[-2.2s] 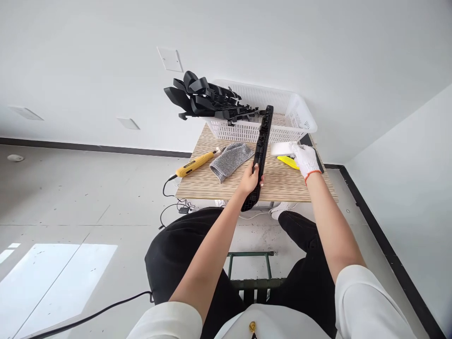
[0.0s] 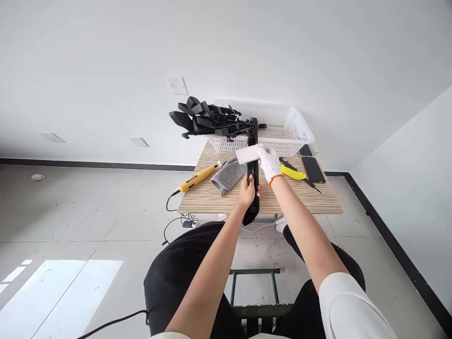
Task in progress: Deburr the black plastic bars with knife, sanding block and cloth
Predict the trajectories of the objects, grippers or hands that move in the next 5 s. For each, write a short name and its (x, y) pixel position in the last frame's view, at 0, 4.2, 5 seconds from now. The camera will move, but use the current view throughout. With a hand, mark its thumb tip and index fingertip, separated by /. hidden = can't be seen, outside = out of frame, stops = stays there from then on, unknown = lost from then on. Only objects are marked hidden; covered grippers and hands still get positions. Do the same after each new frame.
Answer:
white and green sanding block: (249, 153) (265, 153) (256, 153)
right hand: (261, 142)/(260, 150) (270, 151)/(270, 153) (266, 149)/(269, 156)

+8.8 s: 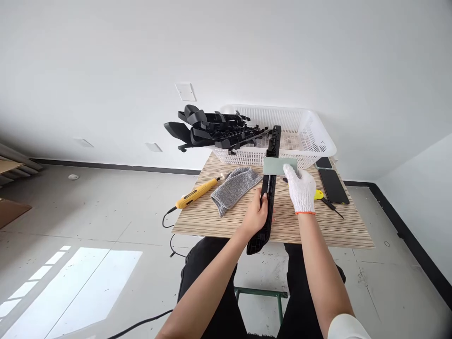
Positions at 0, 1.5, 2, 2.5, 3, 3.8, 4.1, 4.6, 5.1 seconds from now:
long black plastic bar: (269, 187) (265, 181) (263, 179) (275, 179) (266, 177) (274, 178) (271, 179) (266, 185) (265, 186)
white and green sanding block: (280, 167) (273, 161) (278, 165) (284, 163) (271, 161) (270, 160) (273, 161) (269, 171) (270, 171)
left hand: (269, 192)/(268, 197) (267, 191)/(261, 187) (266, 189)/(263, 189) (278, 183)/(281, 184) (267, 171)/(268, 180) (277, 171)/(276, 180) (274, 171)/(273, 180) (269, 180)/(269, 185) (269, 181)/(266, 185)
right hand: (287, 165)/(287, 179) (279, 161)/(284, 177) (284, 167)/(283, 181) (289, 162)/(295, 179) (278, 159)/(284, 176) (278, 158)/(288, 175) (281, 158)/(288, 174) (274, 170)/(283, 186) (276, 171)/(283, 187)

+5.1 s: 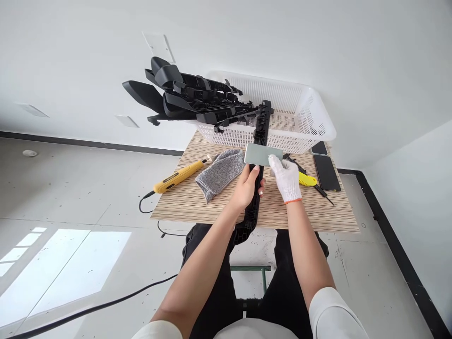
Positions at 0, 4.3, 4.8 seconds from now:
long black plastic bar: (256, 171) (268, 177) (268, 177)

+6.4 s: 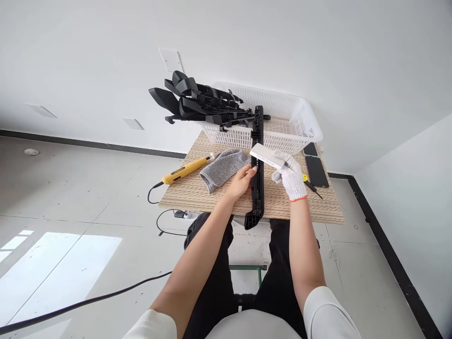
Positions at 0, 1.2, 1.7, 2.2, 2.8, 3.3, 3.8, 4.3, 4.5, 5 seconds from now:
long black plastic bar: (258, 169) (253, 167) (250, 159) (256, 168) (257, 170) (255, 174) (257, 187) stops
white and green sanding block: (268, 156) (260, 150) (267, 185) (267, 163) (269, 157) (276, 156) (297, 142) (295, 140) (280, 144) (280, 148)
left hand: (259, 167)/(259, 172) (255, 166)/(260, 171) (254, 163)/(255, 172) (258, 172)/(261, 168) (257, 165)/(263, 163) (263, 161)/(261, 164) (268, 170)/(266, 171) stops
right hand: (276, 163)/(272, 154) (250, 157)/(264, 141) (257, 193)/(268, 175) (264, 170)/(271, 163) (267, 154)/(270, 159) (280, 150)/(281, 158) (298, 142)/(295, 145) (296, 139)/(296, 148) (291, 140)/(292, 149) (291, 141)/(291, 150)

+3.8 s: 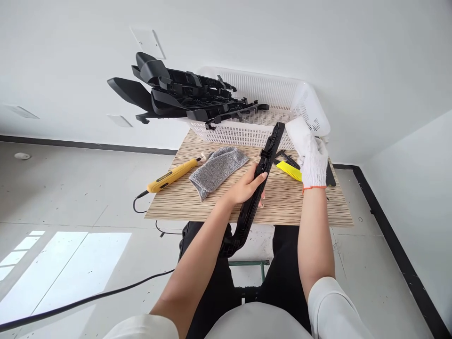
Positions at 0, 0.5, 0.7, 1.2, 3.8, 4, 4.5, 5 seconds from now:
long black plastic bar: (256, 191) (256, 189) (255, 190) (256, 192) (251, 199) (250, 203) (249, 213) (249, 213)
white and green sanding block: (300, 137) (298, 135) (280, 140) (281, 145) (273, 161) (285, 165) (283, 173) (281, 175)
left hand: (267, 174)/(265, 172) (269, 174)/(265, 174) (269, 174)/(264, 176) (270, 173)/(265, 175) (261, 180)/(259, 172) (260, 179)/(259, 172) (264, 195)/(262, 190) (266, 199)/(263, 193)
right hand: (301, 138)/(298, 140) (300, 134)/(300, 145) (293, 135)/(294, 146) (293, 136)/(293, 147) (279, 161)/(276, 171) (289, 162)/(284, 174) (284, 173)/(283, 184) (284, 175)/(284, 186)

